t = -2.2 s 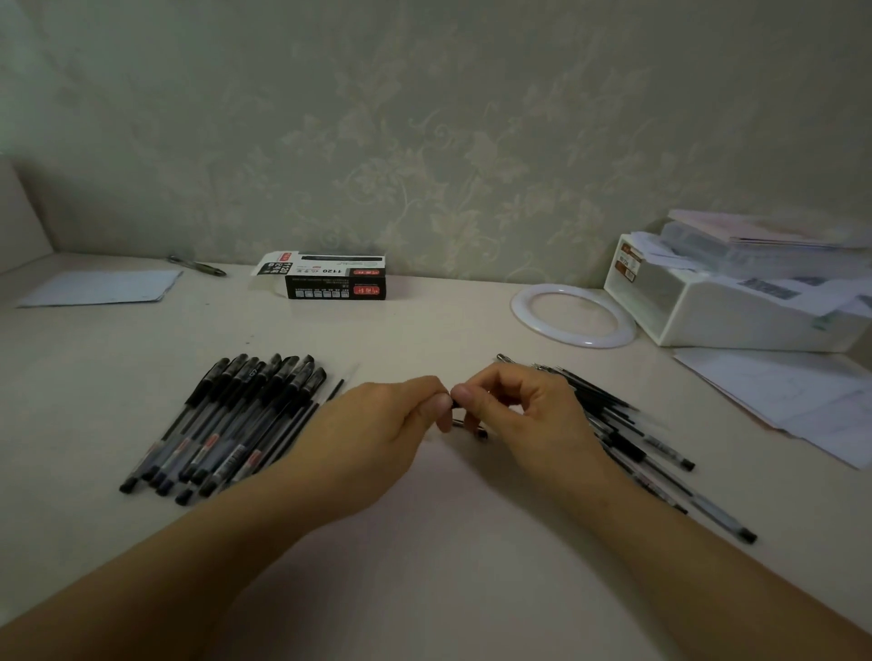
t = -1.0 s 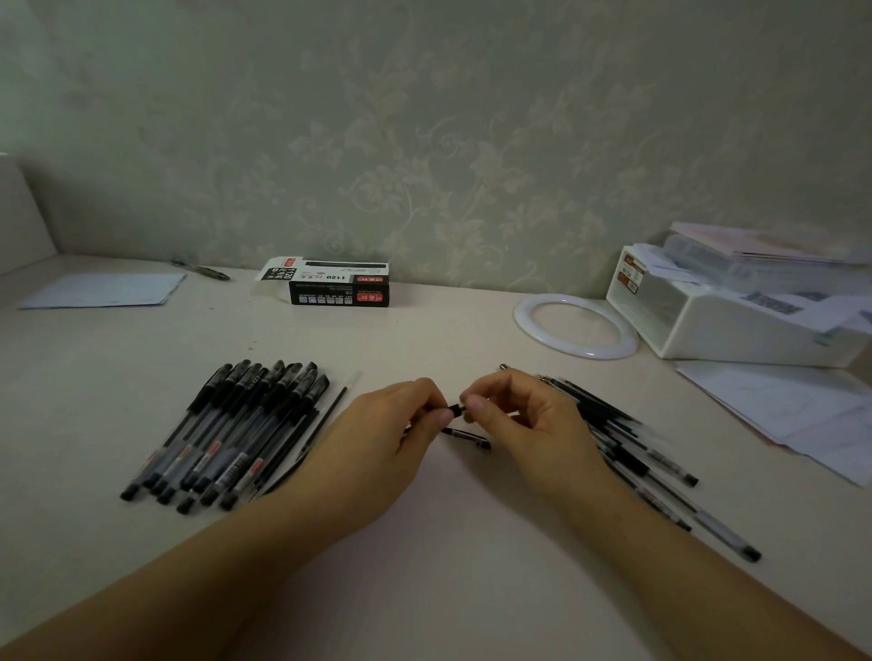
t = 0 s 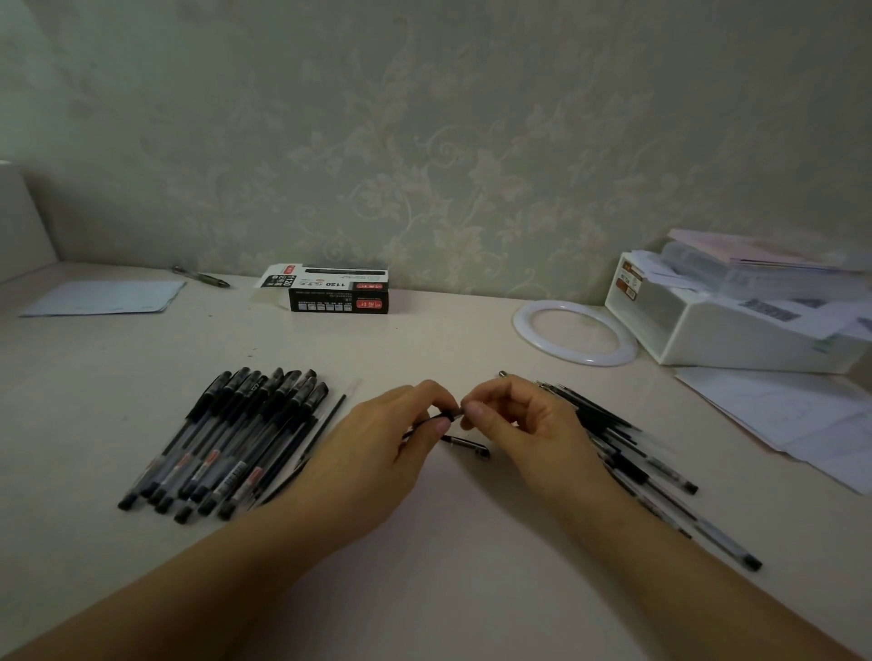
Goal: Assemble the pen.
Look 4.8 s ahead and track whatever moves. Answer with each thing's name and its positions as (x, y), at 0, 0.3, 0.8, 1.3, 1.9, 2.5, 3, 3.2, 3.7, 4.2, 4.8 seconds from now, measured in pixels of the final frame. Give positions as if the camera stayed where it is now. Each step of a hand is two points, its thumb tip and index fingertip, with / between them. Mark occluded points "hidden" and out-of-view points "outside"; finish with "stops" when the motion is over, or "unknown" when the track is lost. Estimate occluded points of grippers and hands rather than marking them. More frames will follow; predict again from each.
clear pen barrel with black grip: (436, 418) (424, 420) (422, 405) (427, 393) (424, 403) (323, 406) (336, 404) (354, 392) (391, 404) (402, 396) (420, 416)
metal pen tip cone: (463, 410) (494, 390) (481, 409) (468, 427) stops
thin ink refill: hidden (465, 402) (458, 388) (465, 370) (559, 357) (549, 388) hidden hidden hidden hidden hidden
thin black ink refill: (285, 481) (285, 481) hidden hidden hidden hidden hidden hidden (410, 465) (495, 385) (512, 380)
left hand: (450, 416)/(464, 414) (439, 413)/(459, 401) (422, 405)/(447, 389) (428, 395)/(455, 375) (432, 399)/(455, 380) (347, 423)/(315, 414) (336, 404)/(321, 414) (352, 380)/(335, 395) (421, 400)/(429, 388) (426, 383)/(444, 375) (448, 408)/(468, 411)
right hand: (465, 404)/(463, 407) (492, 385)/(491, 388) (469, 416)/(460, 413) (481, 381)/(471, 382) (571, 340)/(556, 346) (558, 390)/(553, 393) (509, 388)/(501, 377) (482, 397)/(469, 383) (417, 452)/(413, 408) (478, 382)/(453, 381) (514, 367)/(482, 382)

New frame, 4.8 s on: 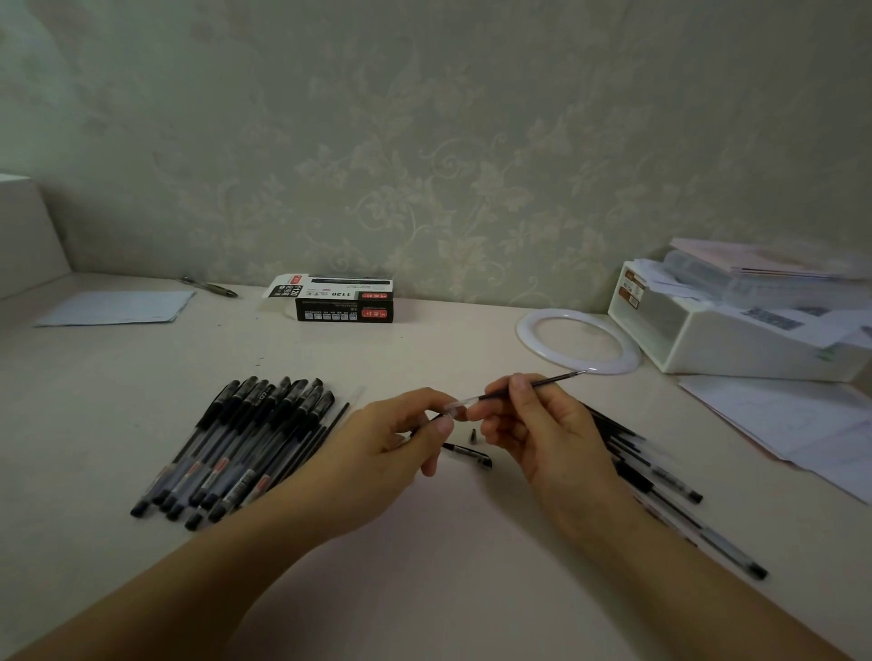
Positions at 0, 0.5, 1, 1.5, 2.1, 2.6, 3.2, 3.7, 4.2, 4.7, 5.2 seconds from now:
clear pen barrel with black grip: (425, 425) (432, 437) (402, 402) (409, 437) (421, 436) (430, 431) (433, 435) (427, 423) (402, 430) (408, 430) (420, 439)
black pen cap: (467, 452) (467, 452) (467, 452) (467, 452) (467, 452) (467, 452) (467, 452) (467, 452) (478, 426) (479, 415) (471, 437)
metal pen tip cone: (473, 436) (473, 436) (473, 436) (481, 402) (458, 428) (456, 429) (463, 435) (462, 422) (437, 433) (447, 428) hidden
thin black ink refill: (515, 390) (500, 398) (438, 375) (454, 420) hidden hidden hidden hidden hidden hidden hidden
left hand: (452, 417)/(472, 419) (460, 429)/(467, 424) (424, 394)/(440, 386) (437, 427)/(454, 425) (455, 434)/(461, 438) (450, 432)/(464, 433) (454, 437)/(470, 429) (448, 433)/(462, 414) (417, 425)/(435, 421) (429, 430)/(427, 428) (447, 436)/(435, 437)
right hand: (518, 376)/(485, 391) (471, 404)/(451, 423) (474, 422)/(479, 419) (484, 406)/(479, 400) (462, 433)/(458, 424) (463, 417)/(466, 437) (464, 420)/(469, 446) (472, 398)/(473, 446) (472, 431)/(475, 431) (475, 423)/(472, 416) (459, 442)/(453, 436)

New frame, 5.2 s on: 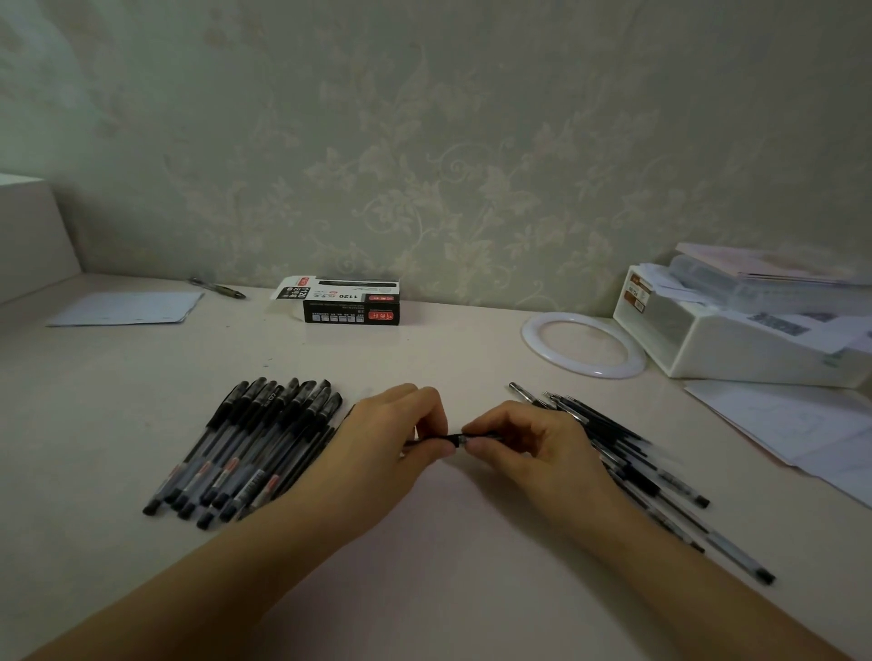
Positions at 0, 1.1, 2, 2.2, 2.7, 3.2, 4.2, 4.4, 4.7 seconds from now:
clear pen barrel with black grip: (429, 440) (288, 388) (260, 423) stops
black pen cap: (480, 439) (298, 379) stops
clear pen barrel with black grip: hidden (568, 444) (447, 435) (439, 441) (433, 430) (434, 442) (440, 446) (439, 442) (435, 440)
black pen cap: hidden (532, 424) (476, 408) (460, 434) (464, 423) (461, 430) stops
metal pen tip cone: hidden hidden hidden hidden (444, 423) (453, 437) (461, 439) stops
left hand: (456, 438)/(444, 439) (284, 386)/(272, 388) (449, 436)/(458, 435) (454, 447)/(453, 453) (478, 451)/(429, 447) (449, 436)/(444, 432) (466, 446)/(455, 449) (462, 442)/(457, 447) (463, 437)/(459, 442)
right hand: (467, 444)/(461, 438) (534, 433)/(558, 432) (462, 420)/(461, 427) (466, 419)/(468, 431) (476, 410)/(481, 415) (494, 427)/(472, 414) (458, 425)/(461, 443) (461, 437)/(457, 428) (464, 424)/(463, 439)

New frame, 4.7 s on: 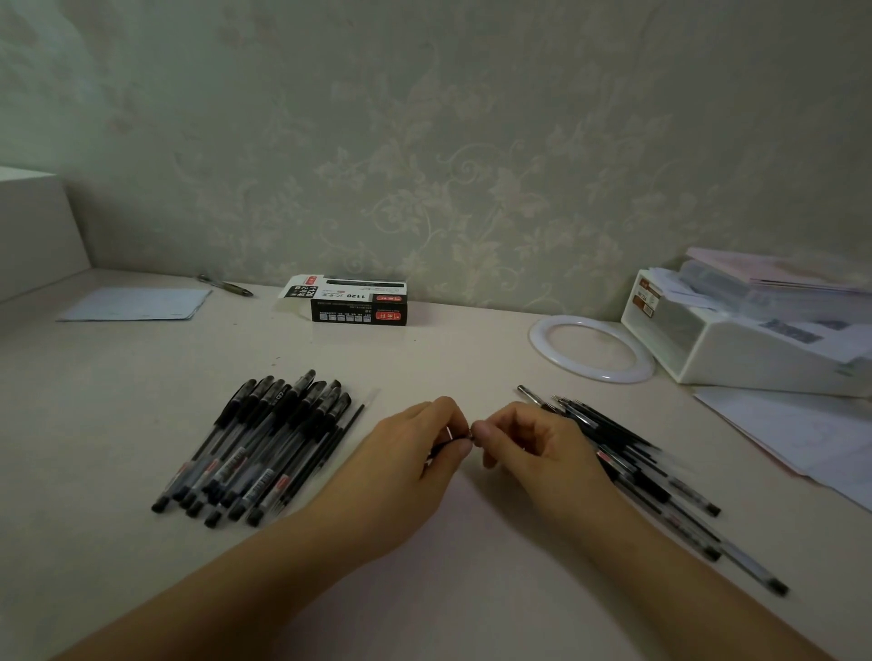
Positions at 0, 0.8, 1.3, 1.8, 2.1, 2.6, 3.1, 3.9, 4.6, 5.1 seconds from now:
clear pen barrel with black grip: (444, 443) (428, 433) (432, 437) (425, 432) (371, 400) (406, 399) (447, 397) (434, 422) (428, 421) (437, 432)
metal pen tip cone: (471, 435) (470, 450) (469, 459) (469, 459) (469, 459) (469, 459) (469, 459) (469, 459) (468, 440) (467, 426)
thin ink refill: hidden (465, 417) (487, 408) (564, 402) (577, 410) hidden hidden hidden hidden hidden
thin black ink refill: (342, 435) (342, 435) (342, 435) (342, 435) (354, 422) (367, 408) (413, 402) (541, 387) (468, 403) hidden
left hand: (473, 440)/(469, 445) (449, 422)/(477, 407) (468, 421)/(502, 388) (452, 433)/(451, 415) (385, 409)/(370, 393) (355, 397)/(347, 406) (461, 395)/(449, 397) (466, 413)/(470, 419) (455, 414)/(468, 410) (468, 431)/(467, 426)
right hand: (474, 427)/(472, 442) (469, 460)/(456, 455) (485, 411)/(468, 406) (569, 405)/(564, 412) (568, 406)/(564, 394) (510, 424)/(503, 407) (473, 424)/(470, 384) (516, 388)/(498, 393) (488, 414)/(489, 421) (474, 434)/(469, 421)

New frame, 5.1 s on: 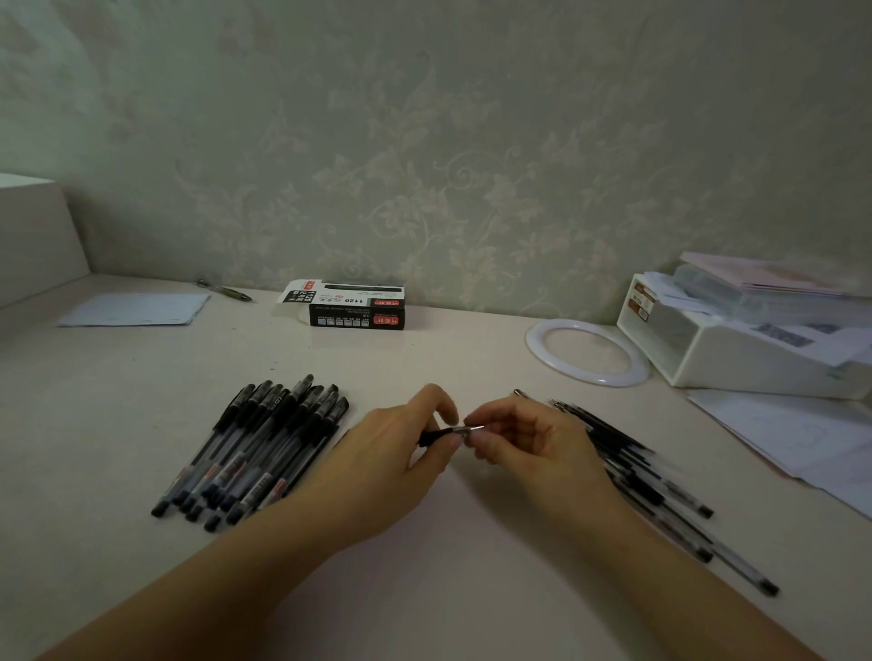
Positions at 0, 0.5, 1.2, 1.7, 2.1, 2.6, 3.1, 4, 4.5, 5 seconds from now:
clear pen barrel with black grip: (433, 436) (438, 438) (438, 425) (415, 438) (432, 441) (435, 440) (315, 387) (301, 462) stops
black pen cap: (475, 441) (475, 441) (475, 441) (480, 432) (466, 442) (464, 442) (331, 376) (344, 411) stops
metal pen tip cone: (463, 431) (464, 436) (470, 422) (447, 438) hidden hidden hidden hidden hidden hidden
clear pen barrel with black grip: (649, 511) (649, 511) (649, 511) (649, 511) (649, 511) (649, 511) (611, 504) (543, 492) (449, 442) (437, 433)
black pen cap: hidden hidden hidden hidden hidden hidden hidden (516, 394) (481, 425) (487, 407)
left hand: (463, 435)/(463, 430) (463, 441)/(465, 439) (459, 430)/(459, 431) (432, 434)/(437, 433) (451, 442)/(437, 441) (457, 442)/(443, 444) (319, 372)/(305, 375) (468, 415)/(448, 436) (466, 440)/(454, 457) (476, 431)/(410, 456)
right hand: (470, 438)/(465, 425) (468, 433)/(467, 446) (487, 404)/(479, 436) (480, 439)/(477, 440) (466, 443)/(457, 442) (468, 445)/(457, 444) (549, 412)/(559, 415) (505, 398)/(509, 401) (466, 427)/(464, 435) (492, 409)/(492, 413)

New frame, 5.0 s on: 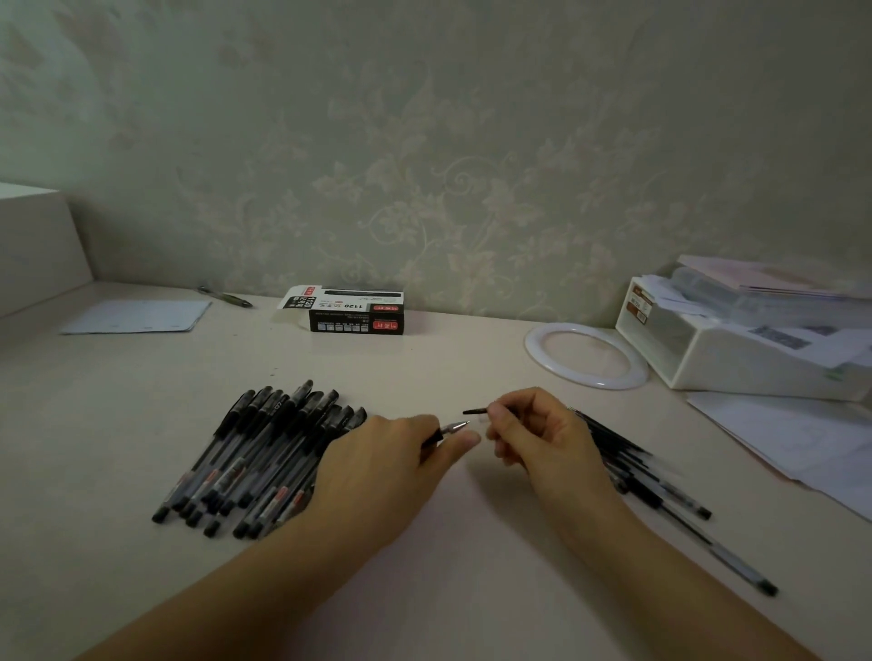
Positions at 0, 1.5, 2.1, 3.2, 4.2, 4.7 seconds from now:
clear pen barrel with black grip: (433, 438) (449, 452) (454, 444) (431, 410) (367, 416) (380, 444)
black pen cap: (482, 412) (466, 454) stops
metal pen tip cone: (456, 427) (469, 448) (482, 435) (470, 469) stops
thin ink refill: hidden hidden (470, 440) (472, 393) (579, 416) hidden
thin black ink refill: (319, 472) (319, 472) (319, 472) (319, 472) (319, 472) (398, 454)
left hand: (473, 435)/(408, 460) (473, 455)/(457, 452) (458, 437)/(453, 455) (433, 410)/(452, 395) (398, 418)/(355, 435) (384, 445)/(365, 458)
right hand: (490, 413)/(490, 417) (470, 440)/(472, 452) (479, 439)/(481, 431) (467, 446)/(461, 425) (585, 421)/(581, 432) (507, 413)/(500, 399)

